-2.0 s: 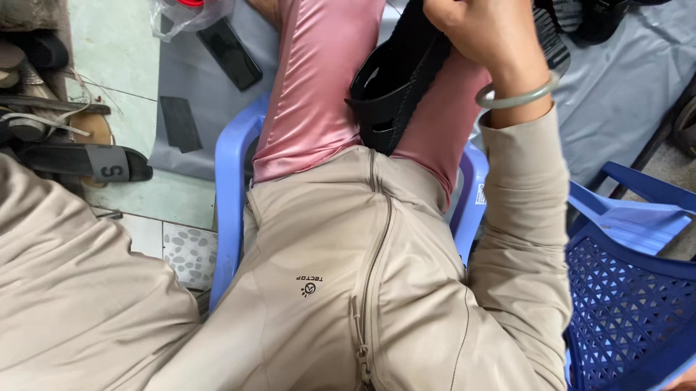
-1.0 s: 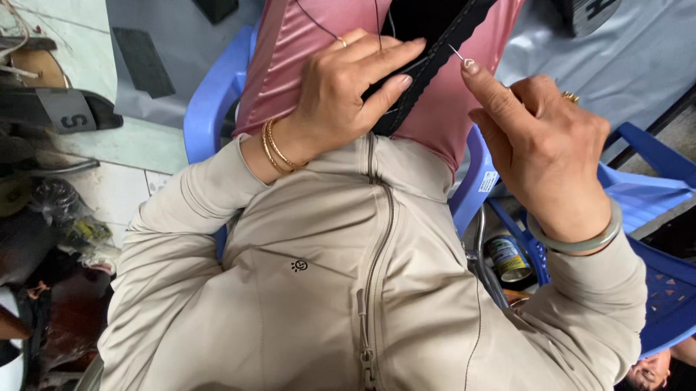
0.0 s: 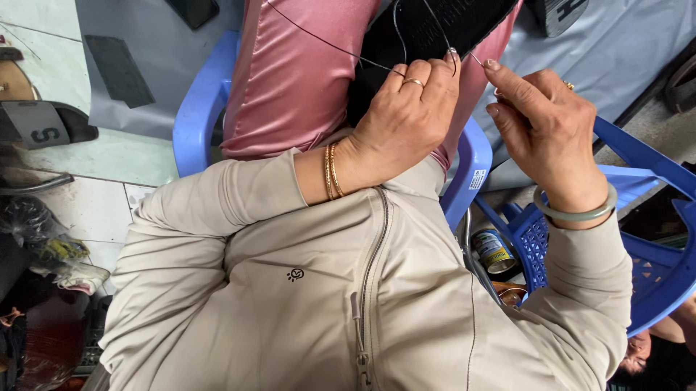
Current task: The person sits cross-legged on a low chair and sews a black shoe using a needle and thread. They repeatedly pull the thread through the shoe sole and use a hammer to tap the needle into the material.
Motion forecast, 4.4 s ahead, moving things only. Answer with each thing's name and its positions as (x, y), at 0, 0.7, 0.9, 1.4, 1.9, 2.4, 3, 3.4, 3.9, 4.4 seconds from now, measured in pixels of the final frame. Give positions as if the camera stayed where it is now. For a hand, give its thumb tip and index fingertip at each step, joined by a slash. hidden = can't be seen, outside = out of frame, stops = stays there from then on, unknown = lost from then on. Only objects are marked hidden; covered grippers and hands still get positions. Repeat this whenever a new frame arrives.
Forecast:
black sandal: (435, 33) (431, 27) (427, 32) (424, 32) (427, 31) (429, 27) (450, 37) (445, 31) (432, 24) (417, 41)
wooden-handled sewing awl: (492, 83) (481, 79) (487, 72) (483, 78) (482, 78) (475, 51) (514, 79) (502, 63) (478, 36) (471, 81)
black thread: (343, 51) (338, 34) (335, 34) (333, 29) (333, 29) (332, 30) (345, 54) (341, 43) (335, 28) (420, 82)
left hand: (446, 80)/(456, 48) (417, 80)/(437, 41) (412, 81)/(436, 38) (415, 79)/(437, 36) (416, 78)/(438, 35) (419, 79)/(439, 37) (453, 78)/(458, 46) (437, 78)/(454, 40) (416, 58)/(440, 28) (405, 85)/(404, 53)
right hand: (495, 100)/(493, 67) (488, 91)/(478, 59) (504, 84)/(488, 53) (485, 90)/(478, 54) (485, 88)/(478, 54) (486, 84)/(481, 44) (497, 88)/(502, 53) (510, 61)/(486, 46) (489, 44)/(475, 30) (474, 80)/(502, 34)

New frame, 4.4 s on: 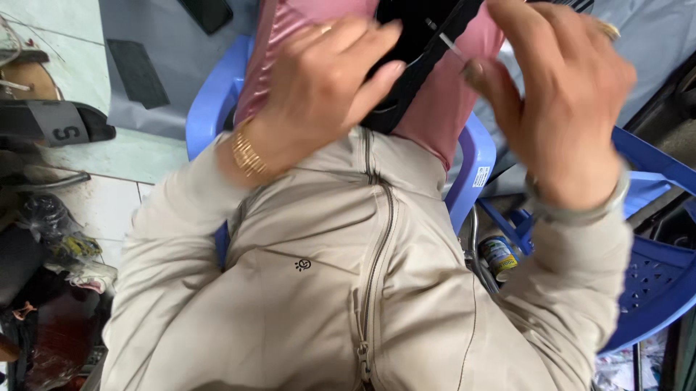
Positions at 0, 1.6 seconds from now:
black sandal: (419, 38) (434, 12)
wooden-handled sewing awl: (462, 56) (478, 52)
black thread: (413, 60) (417, 23)
left hand: (400, 63)/(398, 32) (353, 28)/outside
right hand: (464, 54)/(491, 10) (493, 65)/(488, 1)

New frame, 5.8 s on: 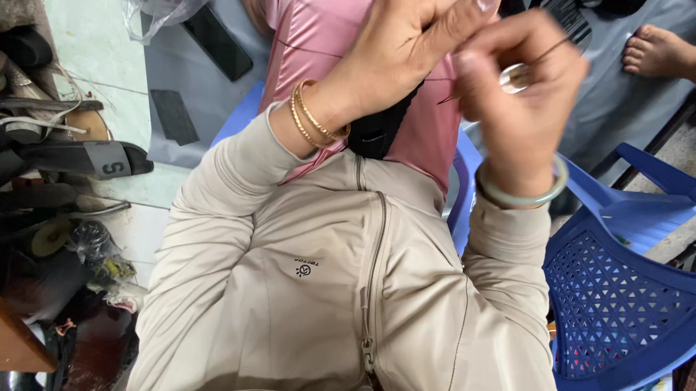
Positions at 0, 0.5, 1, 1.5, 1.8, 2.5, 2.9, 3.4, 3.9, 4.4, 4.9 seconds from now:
wooden-handled sewing awl: (514, 78) (562, 119) (492, 130) (601, 101) (567, 108) (473, 126) (450, 121) (441, 126) (422, 134) (459, 117) (456, 114)
black thread: (448, 98) (483, 99) (445, 91) (441, 59) (444, 80) (446, 79) (435, 74) (440, 76) (454, 38) (463, 63) (460, 60)
left hand: (484, 13)/(439, 53) (429, 103)/(411, 106) (428, 99)/(407, 105) (346, 47)/(325, 61) (383, 65)/(355, 75) (430, 50)/(434, 43) (439, 50)/(428, 60) (437, 50)/(434, 55) (441, 52)/(436, 59) (446, 82)/(436, 87) (446, 83)/(433, 86)
right hand: (466, 44)/(482, 59) (560, 74)/(589, 81) (459, 99)/(463, 86) (611, 58)/(597, 85) (622, 52)/(620, 41) (458, 82)/(454, 91) (425, 82)/(425, 85) (418, 88)/(418, 94) (392, 109)/(399, 110) (476, 63)/(462, 63) (467, 64)/(454, 62)

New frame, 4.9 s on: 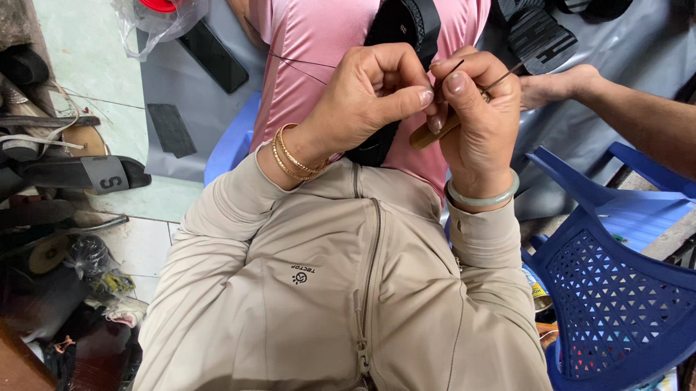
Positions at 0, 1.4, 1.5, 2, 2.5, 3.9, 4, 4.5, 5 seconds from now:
black sandal: (405, 33) (405, 33) (405, 33) (405, 33) (406, 73) (389, 72) (391, 79) (392, 60) (401, 58)
wooden-handled sewing awl: (446, 123) (611, 56) (594, 59) (511, 72) (432, 84) (418, 75) (422, 84) (420, 72) (423, 72)
black thread: (446, 74) (153, 21) (288, 73) (289, 45) (289, 45) (289, 45) (289, 45) (380, 58) (300, 39)
right hand: (454, 76)/(442, 74) outside outside (462, 128)/(459, 79) (452, 119)/(437, 73) (425, 101)/(420, 49) (429, 108)/(425, 53) (434, 88)/(428, 47) (434, 85)/(432, 50)

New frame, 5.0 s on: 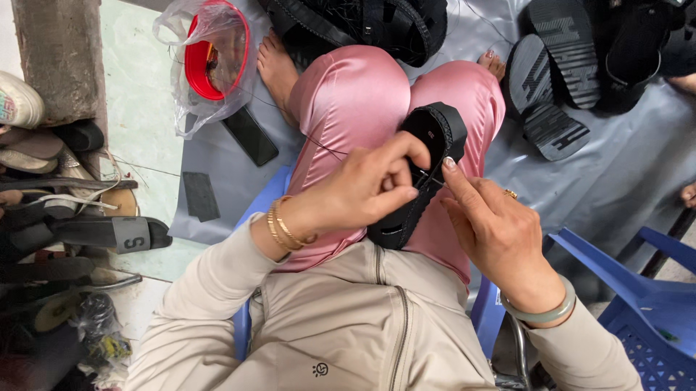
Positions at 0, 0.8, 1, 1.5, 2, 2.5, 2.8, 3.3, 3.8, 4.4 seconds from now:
wooden-handled sewing awl: (442, 182) (552, 232) (495, 270) (475, 226) (481, 220) (487, 214) (519, 228) (579, 197) (489, 204) (486, 204)
black thread: (332, 150) (484, 199) (461, 197) (427, 173) (418, 169) (444, 193) (379, 127) (407, 138) (398, 124) (407, 109)
red tool tub in a clear plastic bag: (213, 56) (213, 56) (213, 56) (213, 56) (213, 56) (213, 56) (213, 56) (213, 56) (221, 68) (180, 104)
left hand: (411, 188)/(418, 167) (421, 177)/(451, 162) (400, 154)/(438, 137) (410, 190)/(398, 190) (395, 167)/(414, 139) (389, 127)/(393, 145) (328, 17)/(323, 50) (190, 27)/(185, 22) (161, 145)/(152, 133) (158, 179)/(143, 172)
right hand: (452, 193)/(449, 166) (557, 254)/(542, 209) (499, 270)/(476, 263) (462, 202)/(457, 209) (493, 217)/(501, 172) (453, 210)/(457, 193) (561, 195)/(549, 213) (567, 168)/(573, 156) (505, 157)/(505, 150) (501, 157)/(500, 139)

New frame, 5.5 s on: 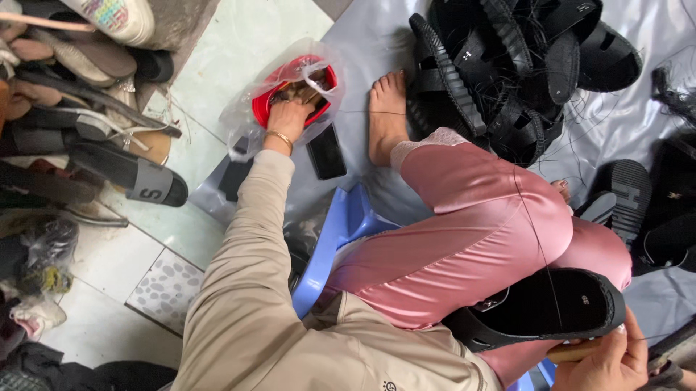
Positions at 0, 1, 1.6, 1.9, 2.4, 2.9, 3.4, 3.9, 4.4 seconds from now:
wooden-handled sewing awl: (579, 350) (571, 345) (578, 346) (574, 345) (596, 359) outside outside outside outside
black thread: (538, 239) (532, 238) (538, 237) (537, 230) (542, 236) (572, 278) (630, 359) (615, 337) (584, 363)
dark leather finger guard: hidden hidden hidden (279, 107) (291, 109) (630, 357) outside outside (560, 332)
left hand: (303, 111)/(311, 112) (286, 99)/(288, 98) (277, 99)/(276, 104) (265, 100)/(271, 106) (294, 115)/(287, 121) outside/(617, 363) outside/(673, 389) outside (568, 350)/(562, 331)
right hand: (613, 323)/(622, 306) (609, 304)/(615, 299) (615, 304)/(622, 300) (619, 308)/(627, 302) (651, 342)/(636, 324) (589, 383)/(596, 380) outside outside (593, 378)/(600, 371)

